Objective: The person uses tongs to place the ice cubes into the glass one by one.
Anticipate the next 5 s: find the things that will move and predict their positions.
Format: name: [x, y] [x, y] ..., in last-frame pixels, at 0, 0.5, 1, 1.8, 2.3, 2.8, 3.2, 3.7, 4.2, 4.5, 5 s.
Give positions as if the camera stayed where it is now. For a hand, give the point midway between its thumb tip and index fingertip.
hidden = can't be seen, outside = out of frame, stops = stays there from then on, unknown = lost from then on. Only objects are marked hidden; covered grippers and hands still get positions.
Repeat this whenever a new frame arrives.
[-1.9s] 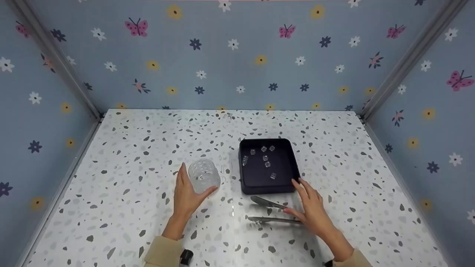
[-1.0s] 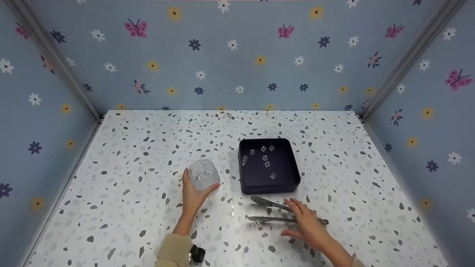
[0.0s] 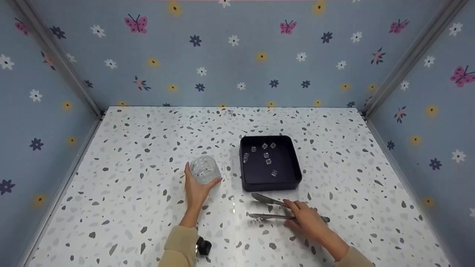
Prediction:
clear drinking glass: [205, 171] [207, 170] [209, 171] [212, 175] [215, 178] [218, 181] [221, 185] [224, 187] stops
metal tongs: [287, 211] [287, 211] [289, 209] [294, 202] [300, 190] [302, 183] [303, 179] [299, 176] stops
left hand: [199, 166] [202, 166] [205, 167] [208, 171] [211, 174] [214, 177] [216, 181] [219, 183] stops
right hand: [278, 207] [279, 208] [279, 204] [285, 198] [293, 187] [294, 179] [294, 175] stops

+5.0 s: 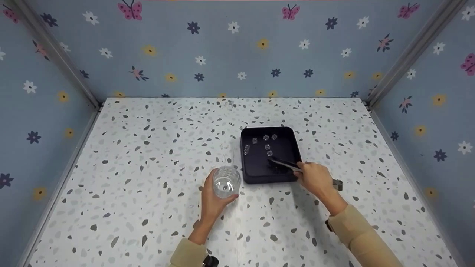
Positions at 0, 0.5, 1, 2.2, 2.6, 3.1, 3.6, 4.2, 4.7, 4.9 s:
metal tongs: [299, 169] [299, 170] [300, 170] [289, 175] [279, 180] [271, 184] [269, 184] [275, 181] [283, 177] [285, 174]
right hand: [292, 167] [291, 168] [292, 168] [278, 171] [269, 176] [260, 180] [257, 178] [262, 176] [271, 170] [274, 169]

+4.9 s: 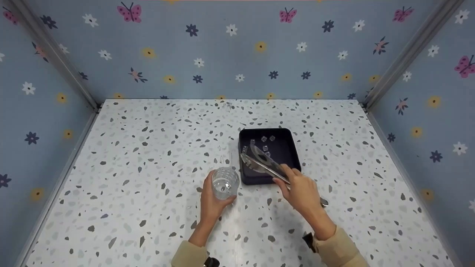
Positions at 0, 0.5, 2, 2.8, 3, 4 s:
metal tongs: [283, 174] [289, 170] [289, 168] stops
right hand: [272, 169] [280, 164] stops

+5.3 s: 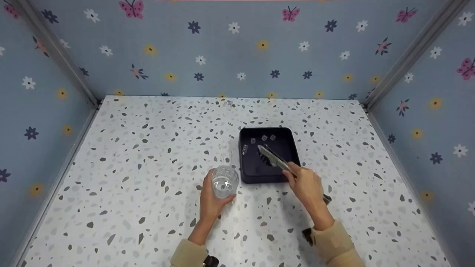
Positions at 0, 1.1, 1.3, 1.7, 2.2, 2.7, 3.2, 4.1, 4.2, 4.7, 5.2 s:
metal tongs: [290, 171] [275, 181] [271, 183] [266, 184] [266, 185] [273, 180] [281, 172] [288, 165] [288, 164] [288, 161] [287, 159]
right hand: [281, 168] [264, 175] [259, 178] [255, 179] [255, 179] [262, 174] [272, 167] [278, 158] [278, 157] [279, 154] [277, 153]

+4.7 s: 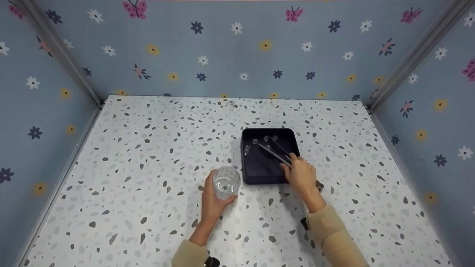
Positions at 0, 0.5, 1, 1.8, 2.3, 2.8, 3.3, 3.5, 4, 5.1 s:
metal tongs: [290, 162] [289, 160] [288, 159] [289, 159] [289, 159] [291, 162] [290, 165] [289, 167] [283, 173] [269, 185]
clear ice cube: [267, 148] hidden hidden hidden [264, 149] [264, 150] [259, 151] [256, 152] hidden hidden
right hand: [281, 155] [279, 154] [279, 153] [280, 154] [280, 155] [282, 158] [280, 161] [278, 163] [272, 168] [257, 180]

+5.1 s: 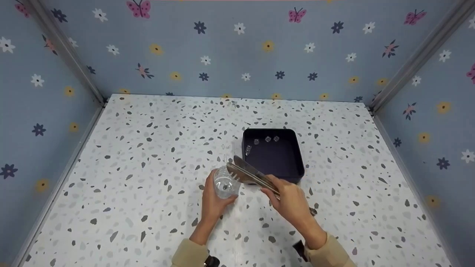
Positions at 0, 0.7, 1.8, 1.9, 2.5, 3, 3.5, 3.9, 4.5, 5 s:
metal tongs: [269, 185] [276, 180] [295, 164] [296, 164] [299, 161] [298, 158] [297, 154] [296, 152] stops
right hand: [258, 180] [266, 174] [284, 158] [285, 158] [289, 156] [290, 154] [290, 152] [289, 150] [287, 148] [287, 147]

